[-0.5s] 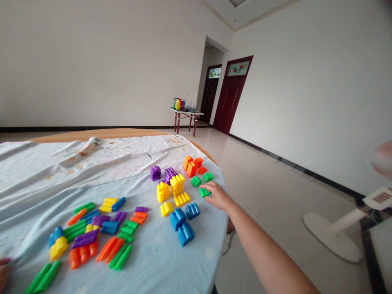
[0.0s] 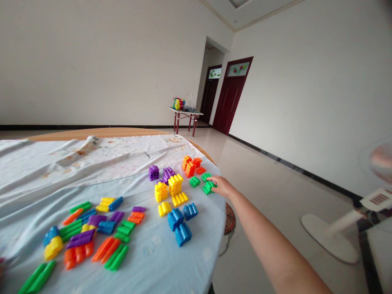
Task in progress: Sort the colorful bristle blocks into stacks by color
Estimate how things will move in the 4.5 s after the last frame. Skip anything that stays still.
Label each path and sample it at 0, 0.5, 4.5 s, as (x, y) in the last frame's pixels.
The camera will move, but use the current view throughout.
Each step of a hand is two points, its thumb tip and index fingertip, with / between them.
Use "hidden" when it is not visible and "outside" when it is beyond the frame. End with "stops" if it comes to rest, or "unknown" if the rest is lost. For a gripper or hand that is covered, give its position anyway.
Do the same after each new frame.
long orange block: (106, 249) (106, 249) (179, 167)
right hand: (214, 189)/(206, 180) (199, 187)/(191, 180) (177, 160)/(176, 161)

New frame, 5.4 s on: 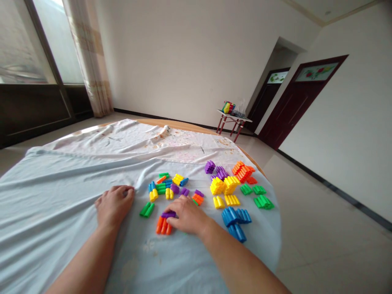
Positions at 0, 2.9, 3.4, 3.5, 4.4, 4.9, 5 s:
orange three-prong block: (164, 226) (247, 165) (250, 166) stops
blue two-prong block: (181, 195) (181, 195) (181, 195) (181, 195) (179, 206) (173, 225) (173, 225)
right hand: (167, 218)/(164, 213) (249, 163)/(252, 165) (265, 163)/(261, 164) (258, 173)/(254, 175) (175, 212)/(173, 200) (174, 194)/(169, 190) (168, 192)/(161, 187)

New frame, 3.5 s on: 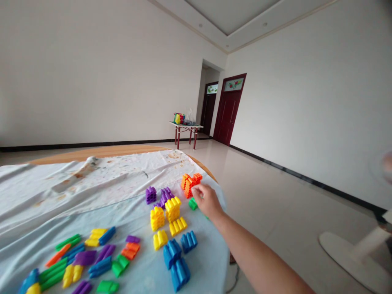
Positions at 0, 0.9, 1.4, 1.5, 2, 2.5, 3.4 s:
long green block: (53, 274) (53, 274) (53, 274) (53, 274) outside outside outside
blue ridged block: (74, 252) (74, 252) (74, 252) (73, 257) (66, 282) outside outside
blue two-prong block: (100, 267) outside outside stops
yellow two-prong block: (72, 275) (72, 275) (72, 275) (72, 275) hidden hidden outside
short purple block: (85, 258) (85, 258) (85, 270) hidden hidden hidden hidden
right hand: (192, 191)/(190, 193) outside/(76, 293) (75, 281)/(65, 279) (61, 286)/(46, 283) outside outside outside/(64, 284)

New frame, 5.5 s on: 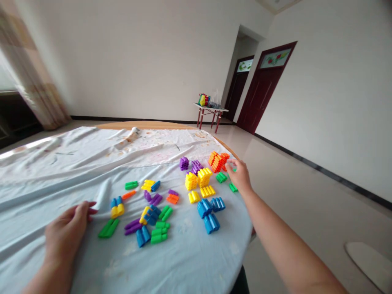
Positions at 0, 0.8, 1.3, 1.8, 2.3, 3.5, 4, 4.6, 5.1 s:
long purple block: (133, 227) (133, 227) (133, 227) (133, 227) (133, 227) (133, 227) (133, 227) (122, 237) (155, 199)
blue ridged block: (153, 215) (148, 220) (172, 203) (219, 199) (218, 203) stops
short orange block: (173, 199) (173, 199) (173, 199) (173, 199) (173, 199) hidden (143, 213) stops
short green block: (165, 213) (165, 213) (165, 213) (165, 213) (165, 213) (163, 213) hidden hidden (154, 223)
right hand: (227, 164)/(227, 161) (140, 235)/(144, 213) (170, 214)/(171, 196) (216, 200)/(218, 195) (178, 216)/(177, 205) (157, 219)/(155, 204) (143, 220)/(138, 207) (119, 243)/(110, 242) (144, 207)/(147, 194)

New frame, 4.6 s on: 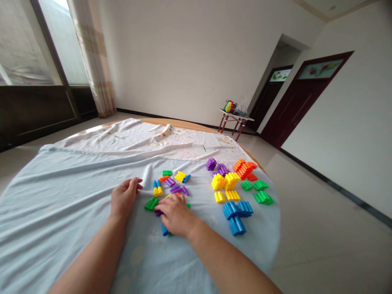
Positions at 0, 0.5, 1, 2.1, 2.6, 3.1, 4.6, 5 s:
long purple block: (159, 212) (187, 188) (194, 193) (224, 159) (226, 167) (215, 169) hidden hidden
right hand: (160, 215)/(154, 212) (184, 191)/(185, 182) (195, 193)/(194, 188) (226, 161)/(226, 157) (230, 168)/(229, 164) (217, 169)/(215, 167) (212, 166)/(209, 170) (212, 168)/(209, 171)

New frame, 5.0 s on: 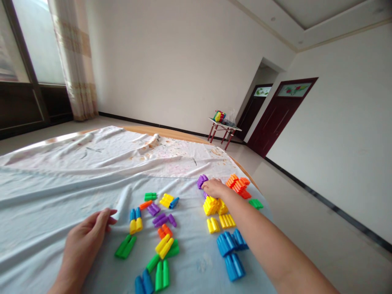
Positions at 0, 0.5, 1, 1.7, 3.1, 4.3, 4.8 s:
purple two-prong block: (160, 220) (160, 220) (163, 219) (162, 216) (200, 183) hidden hidden
right hand: (206, 188)/(201, 191) (170, 218)/(161, 215) (163, 229)/(161, 216) (158, 226)/(157, 216) (199, 186)/(198, 186) unknown

